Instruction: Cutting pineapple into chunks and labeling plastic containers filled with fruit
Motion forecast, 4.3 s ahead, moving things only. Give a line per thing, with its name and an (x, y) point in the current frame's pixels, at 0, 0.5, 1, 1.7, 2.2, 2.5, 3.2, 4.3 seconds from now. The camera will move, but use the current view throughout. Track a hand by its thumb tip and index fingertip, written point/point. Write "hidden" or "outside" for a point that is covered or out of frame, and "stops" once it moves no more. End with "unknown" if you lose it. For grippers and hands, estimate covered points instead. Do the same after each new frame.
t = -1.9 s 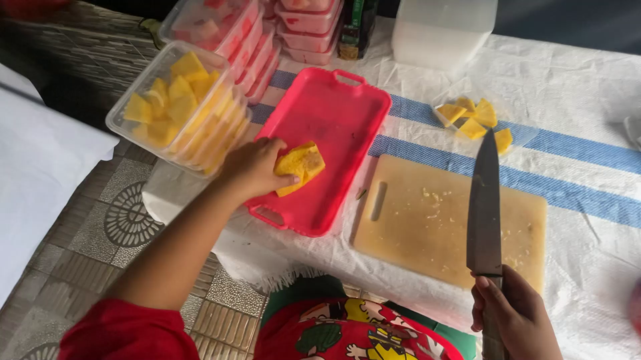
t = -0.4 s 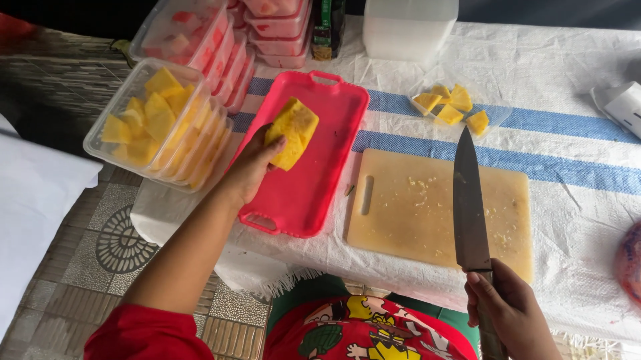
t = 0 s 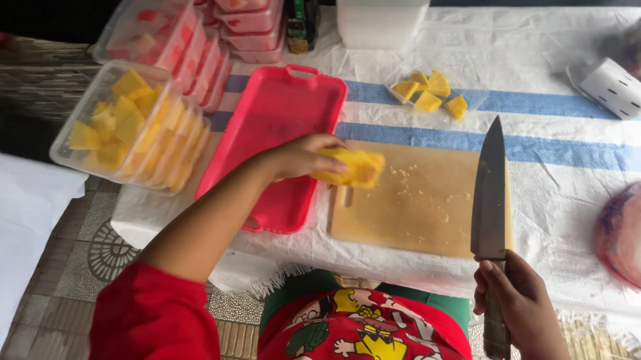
large peeled pineapple piece: (351, 168) (406, 171) (419, 174) (389, 200) (395, 204) (392, 203) (382, 207) (384, 195)
large knife with green handle: (490, 225) (472, 255) (481, 222) (448, 228) (426, 212) (421, 208) (459, 211) (438, 229)
small pineapple chunk: hidden hidden hidden hidden hidden (418, 186) (453, 183) (441, 109)
left hand: (344, 168)/(350, 152) (414, 169)/(427, 142) (416, 189)/(436, 161) (381, 225)/(382, 188) (376, 229)/(384, 199) (377, 225)/(386, 189) (447, 202)/(459, 196) (391, 199)/(388, 174)
right hand: (484, 263)/(476, 267) (479, 292)/(475, 290) (488, 267)/(495, 256) (468, 274)/(477, 269) (436, 241)/(437, 235) (434, 236)/(439, 232) (481, 244)/(480, 229) (456, 274)/(466, 271)

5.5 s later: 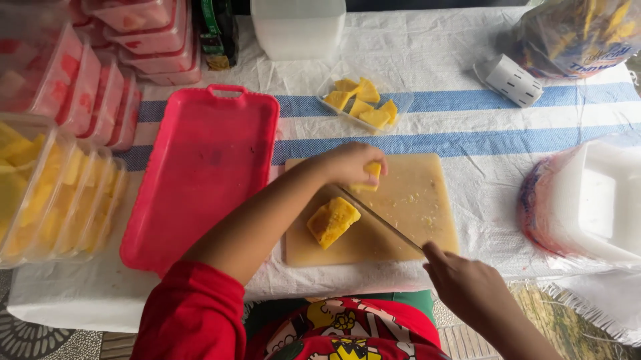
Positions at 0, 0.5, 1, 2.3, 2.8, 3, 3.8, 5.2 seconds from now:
large knife with green handle: (399, 234) (406, 236) (384, 240) (428, 261) (424, 242) (407, 233) (381, 243) (385, 234)
small pineapple chunk: (369, 176) (371, 81) (372, 87) stops
small pineapple chunk: hidden hidden hidden (362, 165) (380, 108) stops
left hand: (375, 183)/(382, 175) (369, 112)/(363, 87) (332, 251)/(337, 215) (372, 166)/(365, 163) (375, 157)/(376, 130) (324, 258)/(334, 200) (331, 254)/(322, 205) (354, 202)/(359, 192)
right hand: (425, 271)/(432, 260) (430, 280)/(442, 276) (412, 289)/(424, 285) (460, 302)/(465, 297) (451, 289)/(457, 284) (434, 278)/(444, 273) (413, 284)/(426, 281) (405, 252)/(410, 245)

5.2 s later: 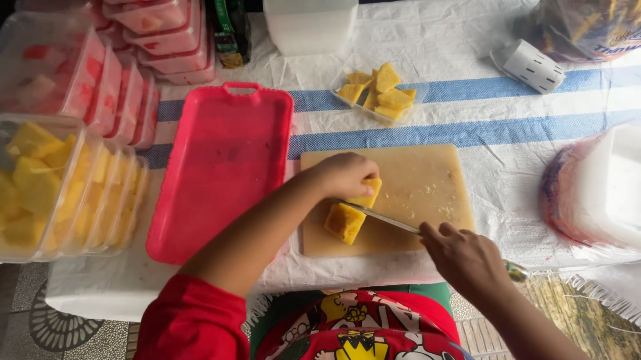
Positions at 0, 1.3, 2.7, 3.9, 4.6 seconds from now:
large knife with green handle: (403, 225) (404, 210) stops
clear plastic lid: hidden outside outside (371, 90) (379, 98)
small pineapple chunk: (366, 193) (365, 87) (365, 87) hidden hidden
left hand: (370, 193)/(375, 183) (329, 86)/(327, 74) (300, 94)/(295, 84) (333, 76)/(322, 76) (355, 55)/(345, 60)

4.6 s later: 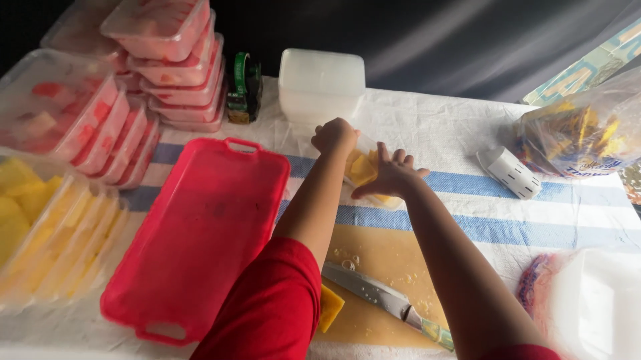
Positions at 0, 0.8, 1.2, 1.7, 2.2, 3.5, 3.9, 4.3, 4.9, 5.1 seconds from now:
large peeled pineapple piece: (329, 307) (329, 307) (329, 307) (329, 307) (329, 307) (329, 307) (329, 307) (313, 290) (187, 274) (192, 256)
large knife with green handle: (391, 301) (391, 301) (391, 301) (391, 301) (385, 286) (429, 263) (444, 260) (466, 231) (274, 166) (247, 180)
beige cutting board: (384, 283) (384, 283) (384, 283) (384, 283) (384, 283) (359, 267) (362, 271) (360, 258) (201, 243) (192, 234)
clear plastic container of pineapple chunks: (371, 176) (204, 164) outside outside stops
clear plastic lid: (371, 171) (201, 158) outside outside stops
left hand: (354, 129)/(344, 130) outside outside outside (253, 328)/(253, 295) (274, 291)/(261, 290) (276, 304)/(282, 291) (266, 322)/(276, 299) (177, 328)/(164, 332) (184, 318)/(179, 321)
right hand: (347, 197)/(380, 141) (233, 215)/(201, 110) (50, 229)/outside (63, 231)/outside (446, 351)/(435, 318) (457, 347)/(446, 327) (466, 346)/(454, 323) (481, 321)/(467, 289) (300, 202)/(294, 199) (306, 210)/(296, 193)

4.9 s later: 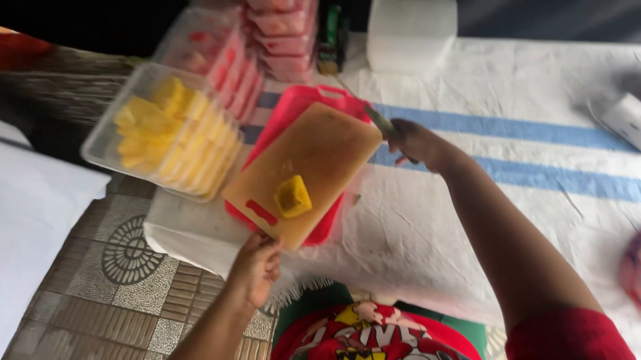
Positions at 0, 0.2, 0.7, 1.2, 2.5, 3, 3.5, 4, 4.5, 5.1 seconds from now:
large peeled pineapple piece: (292, 196) (296, 183) (309, 190) (314, 199) (490, 157) stops
large knife with green handle: (369, 110) (340, 125) (314, 131) (324, 133) (563, 146) stops
beige cutting board: (303, 173) (296, 166) (305, 170) (310, 174) (522, 150) stops
red plastic tray: (298, 165) (298, 165) (298, 165) (308, 175) (524, 150) stops
roll of white labels: (624, 120) (624, 120) (624, 120) (624, 120) (624, 120) (624, 120) (624, 120) outside outside (279, 165)
left hand: (283, 239)/(272, 241) (289, 231)/(284, 233) (259, 239)/(245, 232) (263, 242)/(252, 227) (380, 118)/(437, 129) (278, 193)/(297, 181) (185, 272)/(197, 250) (300, 254)/(301, 246) (313, 169)/(316, 163) (182, 146)/(181, 51)
right hand: (391, 144)/(384, 143) (394, 154)/(384, 139) (368, 128)/(349, 118) (385, 112)/(378, 117) (571, 166)/(579, 158) (631, 260)/(627, 243) (564, 203)/(558, 192) outside outside (283, 103)/(284, 111)

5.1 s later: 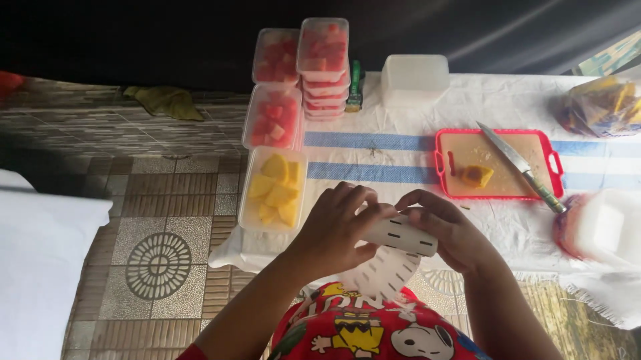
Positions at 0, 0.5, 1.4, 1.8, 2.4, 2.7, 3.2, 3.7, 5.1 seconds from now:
roll of white labels: (403, 235) (378, 157) (380, 144) (367, 137) (359, 151) (301, 160) (193, 228) (107, 336) (70, 170)
small white label sticker: hidden hidden hidden hidden hidden hidden (262, 219) (270, 185) (269, 195)
left hand: (372, 242)/(390, 212) (369, 153)/(364, 157) (384, 143)/(379, 140) (365, 145)/(370, 151) (344, 157)/(367, 165) (292, 173)/(315, 176) (162, 242)/(186, 226) (97, 353)/(109, 325) (62, 181)/(78, 152)
right hand: (416, 213)/(400, 206) (412, 169)/(404, 132) (444, 166)/(429, 148) (412, 181)/(412, 164) (391, 194)/(392, 181) (342, 203)/(344, 188) (268, 253)/(269, 250) (271, 175)/(272, 179) (294, 231)/(301, 225)

